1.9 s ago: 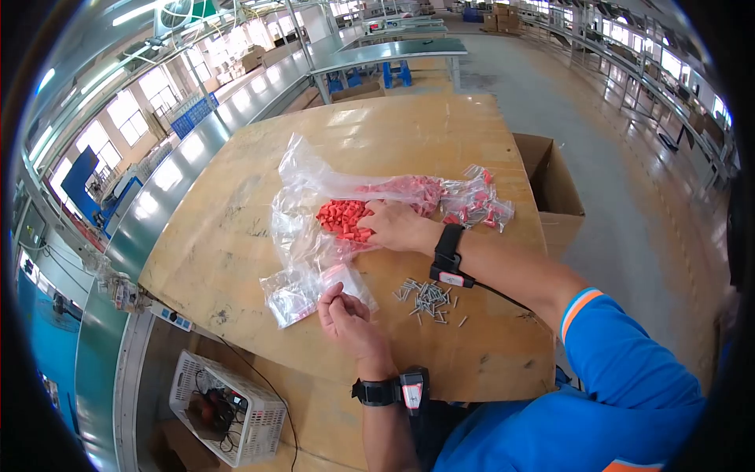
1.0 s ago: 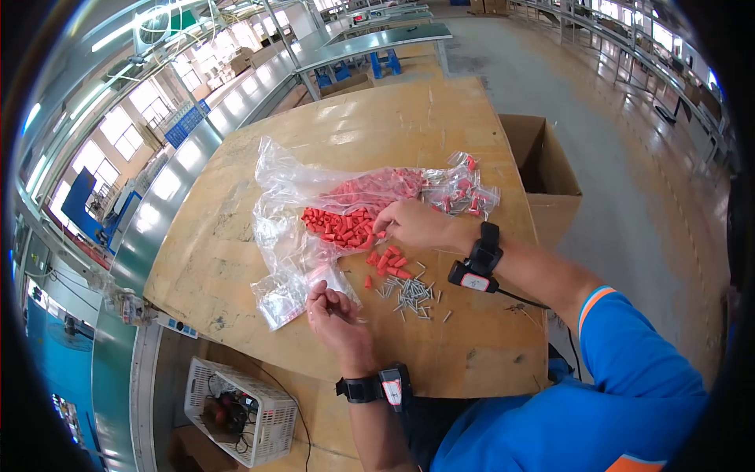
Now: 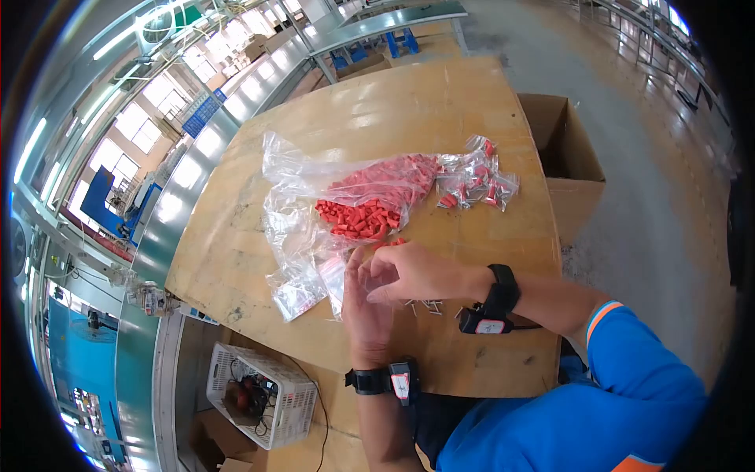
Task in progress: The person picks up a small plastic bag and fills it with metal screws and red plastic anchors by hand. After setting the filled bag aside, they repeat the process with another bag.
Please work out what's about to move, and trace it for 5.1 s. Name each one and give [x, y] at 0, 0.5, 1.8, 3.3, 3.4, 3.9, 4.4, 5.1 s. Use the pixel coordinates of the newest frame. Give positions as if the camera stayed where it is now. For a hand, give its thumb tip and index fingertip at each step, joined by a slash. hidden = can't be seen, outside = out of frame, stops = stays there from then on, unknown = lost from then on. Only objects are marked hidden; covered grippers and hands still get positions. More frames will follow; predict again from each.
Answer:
small clear zip bag: [375, 278] [382, 276] [396, 281] [393, 277] [394, 278] [387, 276] [400, 272] [385, 256]
left hand: [346, 270]/[362, 248] [343, 272]/[353, 255] [383, 272]/[383, 277] [388, 274]/[389, 275] [387, 275]/[387, 277] [372, 273]/[370, 272] [392, 270]/[386, 268] [382, 273]/[377, 276]
right hand: [375, 298]/[377, 280] [394, 268]/[394, 266] [395, 268]/[392, 265] [397, 271]/[397, 264] [394, 273]/[395, 264] [396, 274]/[396, 269] [395, 256]/[400, 262] [521, 449]/[501, 471]

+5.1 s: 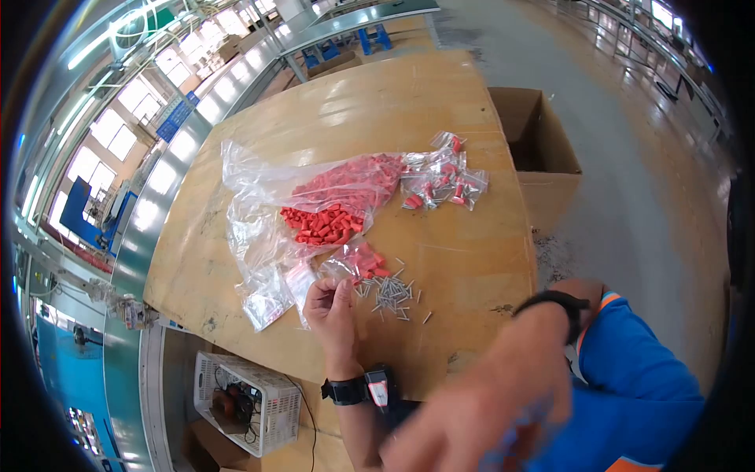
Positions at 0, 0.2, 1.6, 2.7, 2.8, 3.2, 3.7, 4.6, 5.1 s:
small clear zip bag: [347, 264] [345, 268] [384, 303] [392, 295] [394, 298] [391, 297] [342, 270] stops
few red plastic anchors: hidden hidden [364, 269] [349, 259] [351, 280] [382, 294] [349, 265] stops
left hand: [345, 281]/[340, 284] [340, 281]/[338, 285] [351, 295]/[353, 303] [378, 298]/[373, 298] [375, 297]/[370, 297] [373, 295]/[368, 295] [325, 286]/[326, 291] stops

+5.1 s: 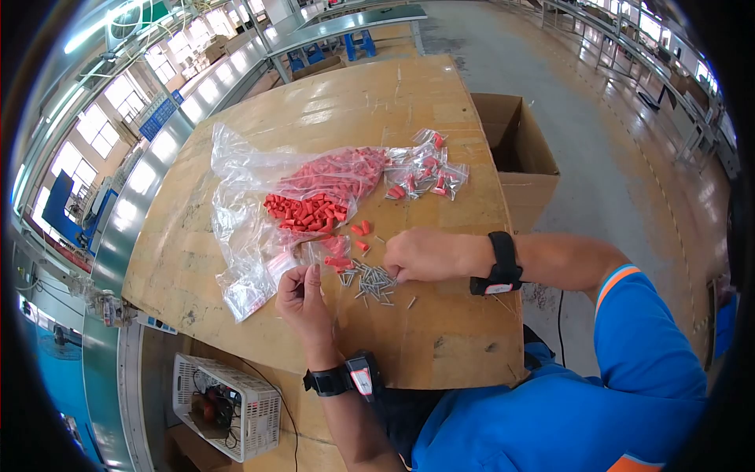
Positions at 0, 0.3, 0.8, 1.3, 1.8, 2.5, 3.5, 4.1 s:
small clear zip bag: [328, 253] [328, 252] [357, 265] [359, 274] [350, 263] [348, 262] [337, 256] [351, 267]
few red plastic anchors: [336, 245] [335, 245] [359, 269] [362, 275] [353, 268] [351, 267] [339, 255] [354, 268]
pinch of metal screws: [390, 274] [386, 264] [353, 242] [338, 263] [351, 270] [348, 272] [339, 262] hidden
pinch of metal screws: hidden hidden hidden hidden hidden hidden [371, 280] [334, 255]
left hand: [312, 267]/[313, 271] [312, 266]/[313, 270] [344, 270]/[340, 270] [346, 273]/[340, 272] [336, 269]/[332, 268] [334, 269]/[331, 269] [325, 266]/[323, 269] [340, 269]/[336, 264]
right hand: [403, 280]/[402, 270] [407, 276]/[406, 267] [369, 252]/[368, 245] [352, 263]/[346, 256] [367, 252]/[362, 245] [371, 230]/[373, 226] [391, 283]/[391, 283] [342, 253]/[346, 248]

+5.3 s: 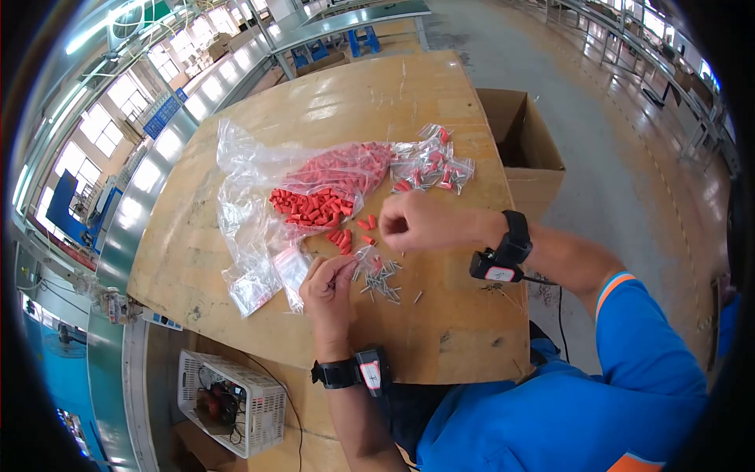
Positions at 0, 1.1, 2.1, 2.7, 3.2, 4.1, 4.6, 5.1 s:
small clear zip bag: [367, 261] [362, 258] [352, 256] [353, 263] [351, 256] [354, 258] stops
few red plastic anchors: [373, 262] [360, 256] [354, 258] [354, 264] [354, 256] [357, 262] [357, 263] [366, 257]
left hand: [353, 265]/[349, 260] [343, 260]/[341, 258] [333, 256]/[338, 258] [340, 254]/[339, 256] [331, 258]/[334, 258] [337, 257]/[339, 256] stops
right hand: [393, 243]/[395, 239] [357, 247]/[352, 246] [350, 241]/[347, 242] [347, 251]/[346, 250] [351, 237]/[349, 238] [350, 243]/[348, 246] [349, 248]/[346, 245] [356, 241]/[356, 243]

